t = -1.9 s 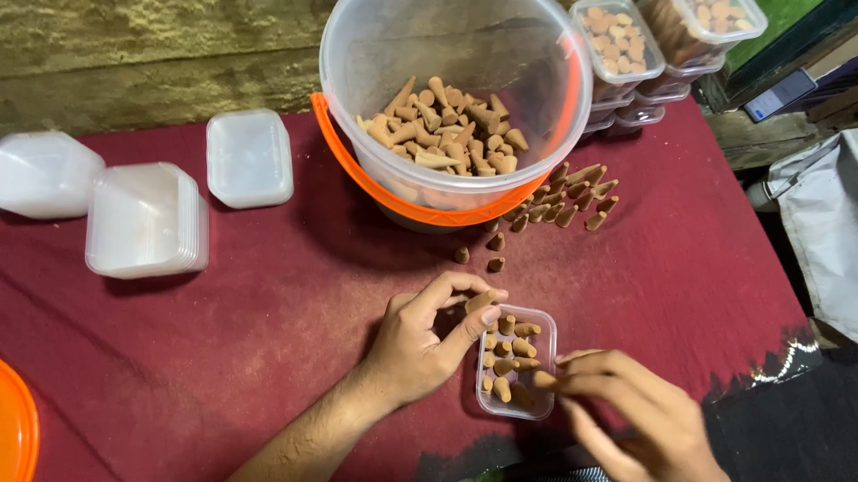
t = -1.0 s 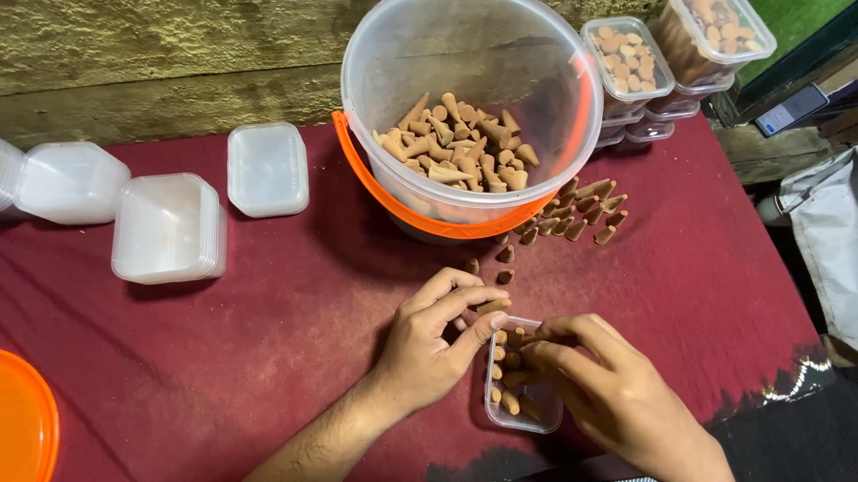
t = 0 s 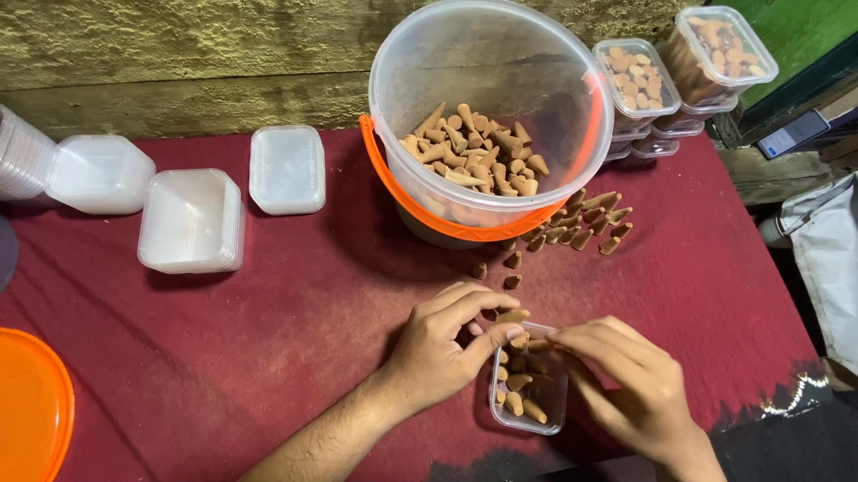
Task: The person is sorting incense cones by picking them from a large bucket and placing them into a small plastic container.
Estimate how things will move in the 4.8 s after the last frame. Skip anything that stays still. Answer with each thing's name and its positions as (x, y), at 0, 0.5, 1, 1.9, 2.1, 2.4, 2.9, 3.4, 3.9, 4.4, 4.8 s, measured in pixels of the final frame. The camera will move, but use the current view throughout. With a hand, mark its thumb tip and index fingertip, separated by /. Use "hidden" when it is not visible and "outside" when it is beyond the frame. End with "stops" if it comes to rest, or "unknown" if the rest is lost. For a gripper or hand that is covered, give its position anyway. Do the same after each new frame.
brown incense cone: (512, 316) (524, 348) (556, 351) (548, 359) stops
brown incense cone: (479, 270) (479, 270) (479, 270) (479, 270) (479, 270) (479, 270) (484, 275) (489, 279) (496, 286) (509, 297) (529, 328)
brown incense cone: (512, 281) (512, 281) (512, 281) (512, 281) (512, 281) (512, 281) (517, 279) (560, 276) (528, 388) (507, 381) (506, 376)
left hand: (519, 328)/(519, 307) (537, 363)/(527, 354) (538, 377)/(542, 342) (554, 393)/(534, 339) (556, 393)/(538, 336) (500, 294)/(501, 282) (480, 282)/(494, 261) (493, 285)/(490, 276) (496, 298)/(485, 290) (506, 300)/(499, 294) (520, 330)/(515, 322)
right hand: (560, 363)/(557, 338) (546, 370)/(542, 356) (559, 370)/(569, 360) (562, 371)/(560, 358) (581, 354)/(582, 341) (551, 286)/(543, 261) (529, 289)/(519, 274) (565, 287)/(560, 271) (521, 402)/(530, 393) (518, 407)/(510, 394) (566, 358)/(587, 325)

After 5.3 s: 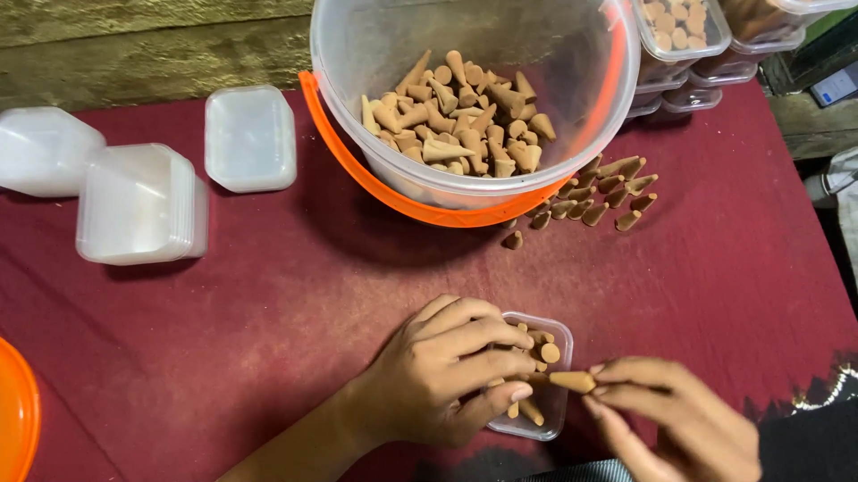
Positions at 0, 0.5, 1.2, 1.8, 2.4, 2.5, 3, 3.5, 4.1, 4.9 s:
brown incense cone: (572, 382) (532, 369) hidden hidden hidden hidden hidden hidden hidden hidden
tan incense cone: hidden hidden hidden (567, 251) (646, 377) (612, 364) (551, 354) (551, 354) (527, 355) (503, 328)
left hand: (521, 384)/(534, 368) (531, 420)/(512, 380) (510, 366)/(501, 334) (505, 341)/(499, 319) (520, 373)/(508, 344) (525, 386)/(506, 352) (518, 393)/(532, 346) (512, 398)/(525, 346) (497, 390)/(530, 326) (503, 365)/(503, 312)
right hand: (590, 398)/(595, 390) (544, 408)/(542, 382) (612, 302)/(607, 265) (570, 266)/(586, 264) (644, 401)/(656, 375) (603, 382)/(623, 359) (556, 364)/(568, 354) (556, 365)/(567, 354) (538, 376)/(543, 362) (518, 349)/(514, 329)

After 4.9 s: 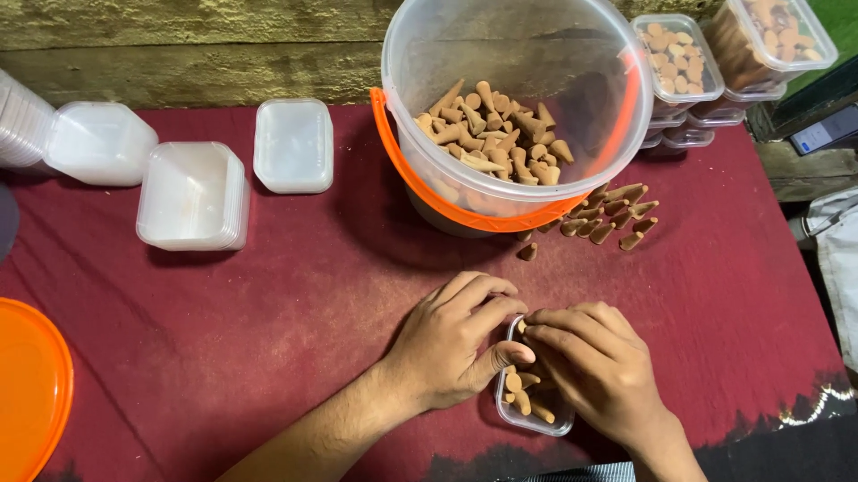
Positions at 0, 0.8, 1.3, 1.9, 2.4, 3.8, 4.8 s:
brown incense cone: (527, 252) (527, 252) (541, 242) (600, 381) (548, 388) hidden hidden
pale incense cone: hidden hidden hidden hidden hidden (599, 240) (544, 372)
left hand: (530, 353)/(523, 313) (548, 396)/(547, 358) (554, 423)/(527, 376) (548, 437)/(532, 384) (549, 439)/(522, 385) (540, 407)/(553, 346) (538, 401)/(525, 352)
right hand: (533, 349)/(531, 331) (550, 281)/(548, 257) (537, 253)/(540, 244) (613, 391)/(610, 359) (553, 412)/(556, 394) (592, 251)/(606, 253) (547, 388)/(553, 377)

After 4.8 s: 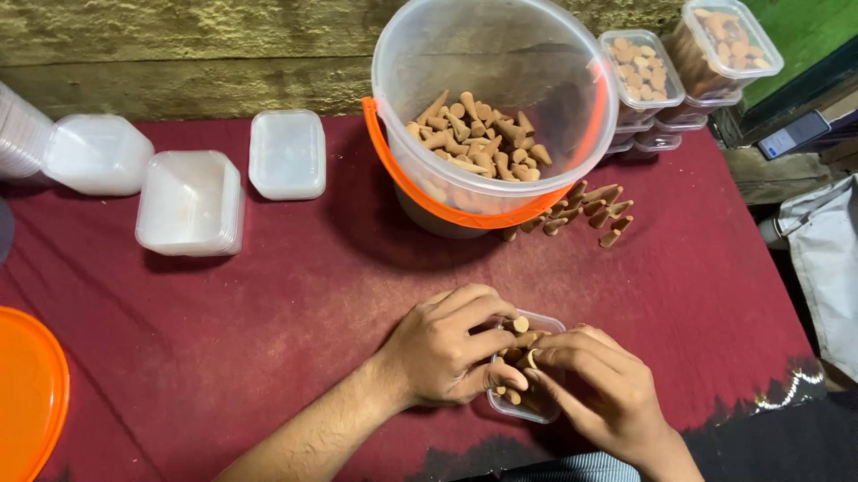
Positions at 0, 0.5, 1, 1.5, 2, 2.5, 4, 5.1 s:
pale incense cone: (531, 359) (522, 360) (538, 372) stops
brown incense cone: hidden hidden (590, 332) (590, 332) (590, 332) (590, 332) (610, 366) hidden
left hand: (526, 384)/(513, 342) (533, 389)/(527, 341) (537, 426)/(528, 371) (537, 428)/(531, 381) (538, 429)/(532, 380) (534, 382)/(529, 344) (538, 437)/(531, 381) (534, 430)/(537, 370)
right hand: (535, 377)/(541, 366) (527, 388)/(525, 364) (553, 420)/(567, 405) (530, 431)/(523, 391) (576, 381)/(583, 352) (532, 397)/(537, 379) (595, 381)/(610, 367) (608, 338)/(618, 315)

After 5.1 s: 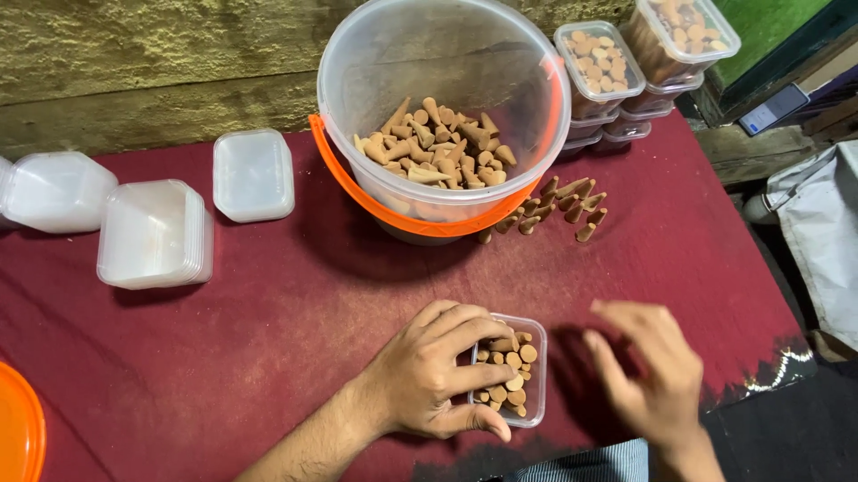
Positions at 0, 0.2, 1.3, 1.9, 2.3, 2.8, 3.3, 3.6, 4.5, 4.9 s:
handful of incense cones: (576, 198) (576, 198) (591, 210) (485, 315) (484, 319) (484, 316) (484, 318) (485, 319) (485, 320) (485, 328)
left hand: (509, 439)/(513, 376) (499, 410)/(518, 346) (509, 367)/(502, 333) (483, 328)/(487, 294) (481, 323)/(488, 293) (479, 319)/(489, 294) (481, 324)/(491, 295) (481, 322)/(491, 297) (485, 325)/(493, 299) (490, 336)/(496, 305)
right hand: (588, 336)/(595, 312) (599, 260)/(608, 224) (595, 210)/(603, 191) (494, 333)/(506, 320) (519, 354)/(527, 328) (496, 386)/(502, 379) (495, 384)/(500, 377) (502, 386)/(494, 375) (488, 384)/(484, 365) (534, 355)/(540, 341)

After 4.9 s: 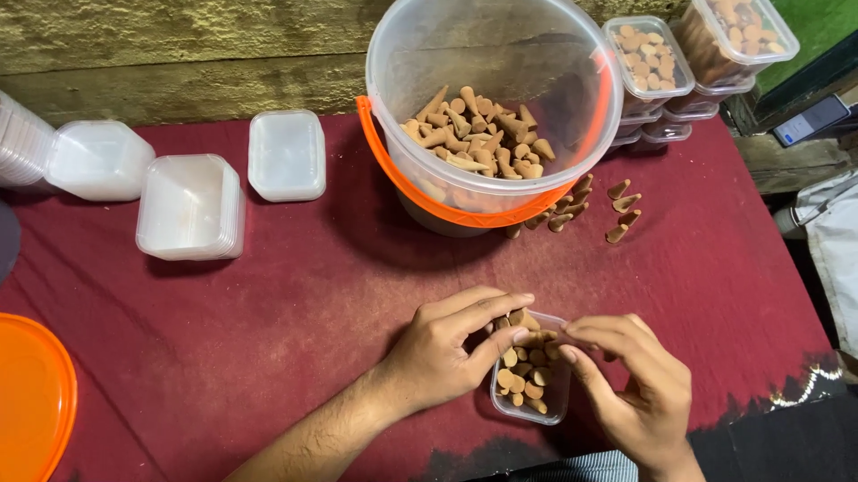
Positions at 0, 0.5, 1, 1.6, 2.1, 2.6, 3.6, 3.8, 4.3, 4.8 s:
handful of incense cones: (517, 319) (530, 333) hidden hidden hidden hidden hidden hidden hidden hidden
brown incense cone: hidden hidden hidden hidden hidden hidden (594, 341) (629, 335) (559, 327) (542, 326)
left hand: (521, 328)/(529, 297) (530, 339)/(525, 324) (498, 320)/(521, 315) (497, 336)/(522, 330) (497, 333)/(522, 321) (497, 329)/(518, 316) (532, 449)/(558, 329) (547, 426)/(549, 332) (549, 417)/(535, 338) (549, 401)/(532, 328)
right hand: (562, 350)/(570, 337) (555, 352)/(556, 323) (565, 355)/(585, 335) (545, 366)/(560, 341) (539, 360)/(550, 345) (536, 364)/(529, 346) (596, 355)/(615, 330) (637, 354)/(640, 316) (558, 343)/(563, 331) (548, 344)/(548, 331)

